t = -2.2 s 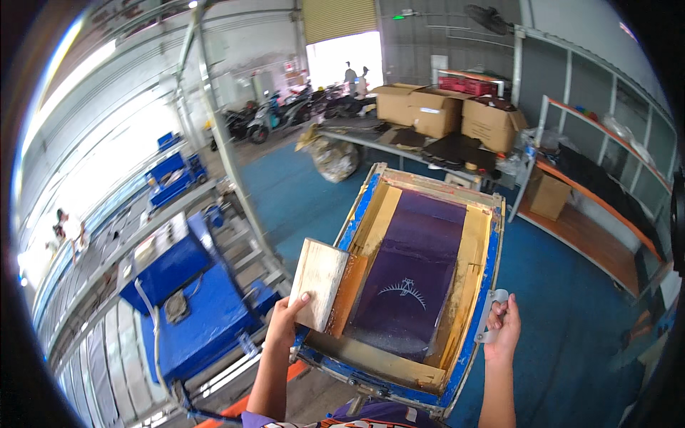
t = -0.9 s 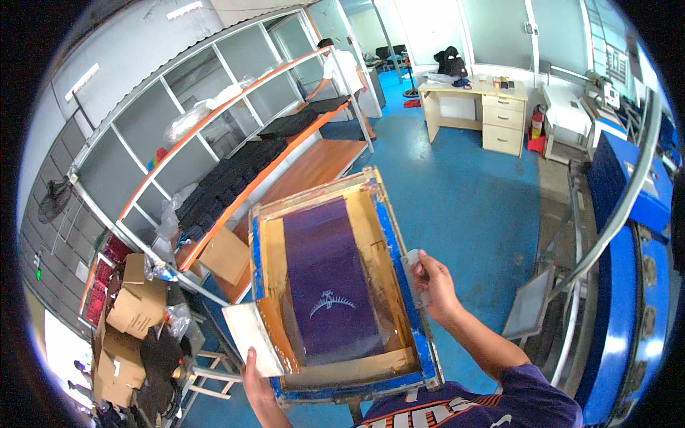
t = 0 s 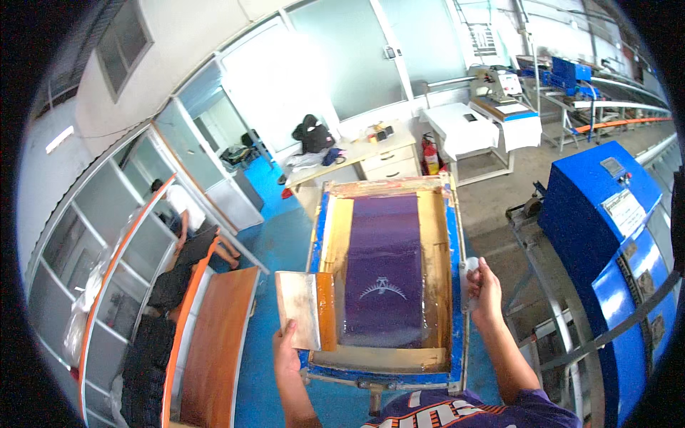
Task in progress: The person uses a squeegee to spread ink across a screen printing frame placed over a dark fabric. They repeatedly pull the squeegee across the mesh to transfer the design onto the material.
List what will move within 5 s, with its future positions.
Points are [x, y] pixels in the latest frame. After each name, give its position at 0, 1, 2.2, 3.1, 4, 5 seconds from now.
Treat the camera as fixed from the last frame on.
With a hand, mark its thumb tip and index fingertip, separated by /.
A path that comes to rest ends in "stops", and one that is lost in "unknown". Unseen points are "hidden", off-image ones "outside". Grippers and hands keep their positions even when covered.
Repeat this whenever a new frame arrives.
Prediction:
wooden screen printing frame with blue tape: [383, 278] [466, 144] [557, 125] [598, 122] [655, 189] [651, 209]
wooden squeegee with orange blade: [304, 310] [418, 136] [530, 103] [572, 100] [652, 166] [654, 184]
left hand: [292, 321]/[295, 317] [406, 134]/[408, 140] [522, 97]/[524, 103] [567, 94]/[568, 100] [650, 159]/[650, 167] [650, 178]/[650, 180]
right hand: [483, 259]/[478, 277] [529, 148]/[523, 155] [583, 133]/[578, 134] [618, 121]/[613, 122] [654, 198]/[655, 203] [646, 215]/[646, 221]

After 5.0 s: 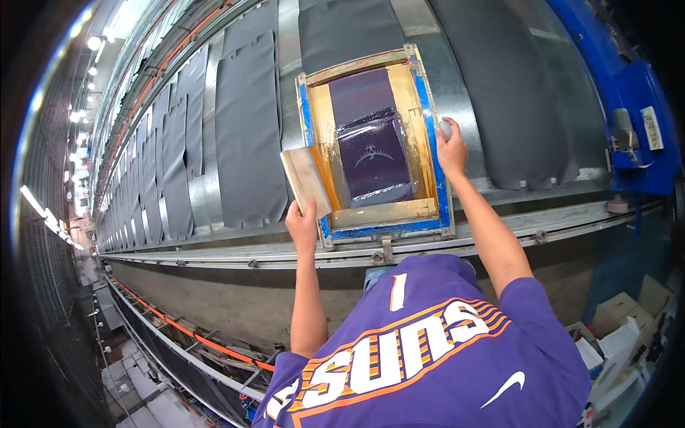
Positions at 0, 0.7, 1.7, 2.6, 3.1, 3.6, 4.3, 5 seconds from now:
wooden squeegee with orange blade: [308, 182] [319, 164] [359, 187] [374, 178] [379, 186] [374, 146] [380, 170] [379, 199]
left hand: [313, 199]/[309, 198] [331, 181]/[319, 177] [352, 208]/[346, 201] [351, 183]/[358, 171] [353, 195]/[366, 184] [348, 156]/[358, 144] [355, 180]/[365, 170] [357, 212]/[366, 194]
right hand: [438, 127]/[445, 118] [431, 131]/[436, 121] [430, 121]/[430, 115] [439, 131]/[441, 118] [407, 187]/[399, 179] [403, 149]/[394, 138] [407, 176]/[399, 164] [435, 120]/[436, 119]

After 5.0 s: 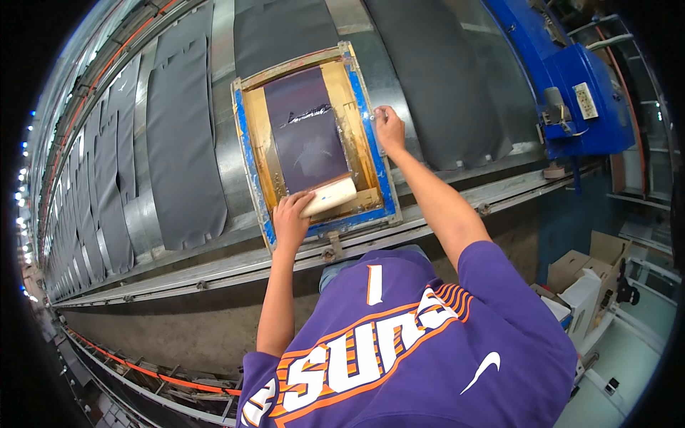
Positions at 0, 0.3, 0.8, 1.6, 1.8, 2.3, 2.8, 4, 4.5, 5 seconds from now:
wooden screen printing frame with blue tape: [310, 144] [336, 126] [450, 108] [447, 118] [448, 118] [446, 117] [435, 115] [447, 114] stops
wooden squeegee with orange blade: [325, 196] [348, 184] [469, 162] [485, 179] [484, 180] [482, 172] [464, 166] [451, 151] [461, 148] [457, 129]
left hand: [304, 213]/[312, 193] [330, 208]/[335, 185] [451, 182]/[461, 158] [468, 195]/[480, 173] [467, 195]/[479, 174] [467, 188]/[475, 168] [453, 184]/[458, 167] [442, 153]/[437, 147] [439, 161]/[451, 146] [435, 138]/[445, 126]
right hand: [377, 110]/[377, 109] [398, 89]/[396, 88] [491, 86]/[487, 85] [491, 99]/[487, 98] [492, 99]/[487, 97] [490, 98]/[486, 98] [482, 96]/[478, 95] [488, 101]/[488, 94] [485, 149]/[478, 139] [478, 133]/[473, 121]

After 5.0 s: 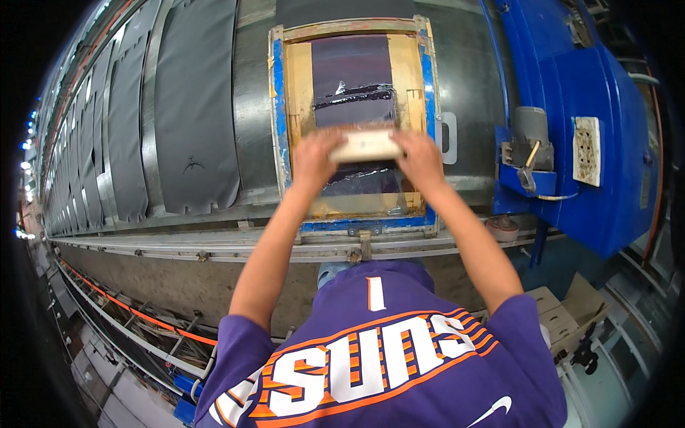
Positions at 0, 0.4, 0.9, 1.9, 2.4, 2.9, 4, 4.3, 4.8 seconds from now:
wooden screen printing frame with blue tape: [354, 121] [354, 121] [354, 121] [255, 128] [151, 165] [130, 174] stops
wooden squeegee with orange blade: [364, 144] [362, 106] [368, 177] [284, 204] [170, 210] [143, 213] [133, 173] [139, 199] [145, 208]
left hand: [329, 153]/[345, 140] [331, 118]/[337, 104] [337, 187]/[347, 171] [267, 223]/[269, 204] [163, 225]/[163, 209] [141, 228]/[137, 214] [126, 179]/[128, 171] [134, 204]/[134, 195] [138, 211]/[140, 204]
right hand: [400, 153]/[392, 137] [399, 113]/[391, 96] [400, 189]/[402, 167] [364, 76]/[365, 72] [181, 135]/[187, 126] [152, 154]/[156, 148] [143, 172]/[139, 165] [148, 204]/[141, 194] [157, 215]/[149, 204]

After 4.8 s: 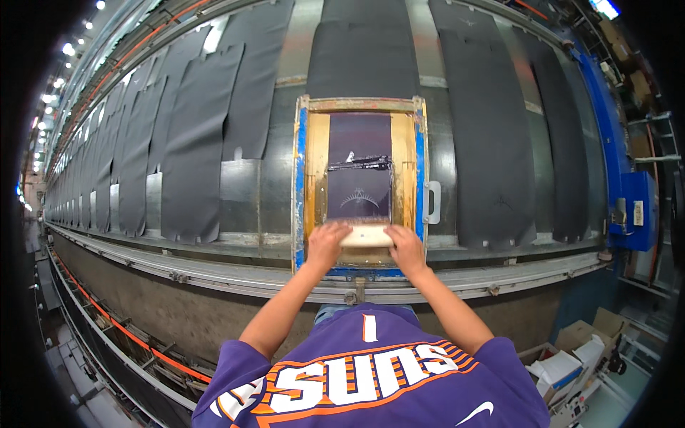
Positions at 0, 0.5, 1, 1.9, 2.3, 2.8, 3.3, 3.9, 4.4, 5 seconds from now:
wooden screen printing frame with blue tape: [360, 182] [357, 182] [286, 182] [203, 193] [200, 191] [200, 191] [200, 191] [200, 191] [217, 179] [164, 192]
wooden squeegee with orange blade: [364, 235] [361, 184] [302, 249] [205, 256] [209, 205] [203, 232] [206, 226] [212, 223] [206, 177] [170, 242]
left hand: [336, 238]/[350, 229] [337, 199]/[349, 182] [281, 265]/[289, 243] [193, 261]/[197, 247] [195, 211]/[202, 201] [194, 235]/[199, 226] [193, 230]/[200, 222] [198, 228]/[204, 219] [195, 186]/[197, 176] [163, 253]/[164, 239]
right hand: [391, 247]/[386, 230] [427, 174]/[428, 170] [365, 166]/[367, 163] [252, 184]/[255, 181] [217, 193]/[225, 171] [207, 244]/[212, 230] [224, 239]/[215, 224] [227, 233]/[221, 219] [260, 173]/[265, 167] [199, 177]/[203, 174]

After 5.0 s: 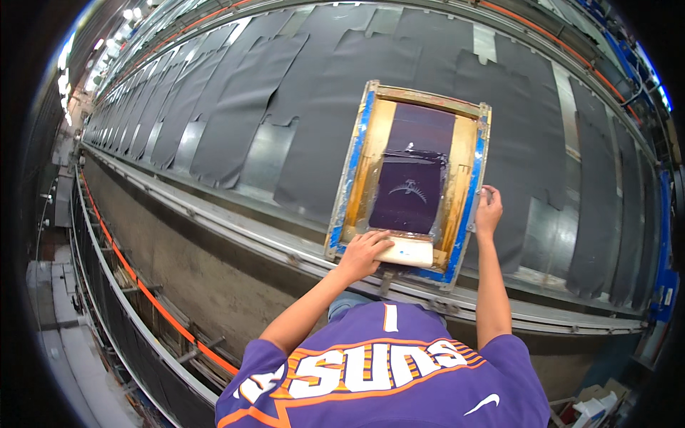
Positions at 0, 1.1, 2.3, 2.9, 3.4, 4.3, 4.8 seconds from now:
wooden screen printing frame with blue tape: [410, 180] [350, 175] [347, 171] [268, 149] [235, 148] stops
wooden squeegee with orange blade: [404, 250] [350, 186] [346, 162] [258, 208] [217, 206] [226, 179] [227, 186]
left hand: [375, 260]/[392, 243] [325, 183]/[338, 177] [323, 169]/[335, 156] [240, 215]/[250, 200] [204, 208]/[212, 198] [213, 176]/[221, 171] [215, 182]/[222, 178]
right hand: [483, 189]/[484, 187] [375, 202]/[372, 182] [412, 180]/[414, 178] [329, 149]/[333, 149] [279, 150]/[284, 148] [237, 190]/[237, 174] [237, 199]/[237, 184]

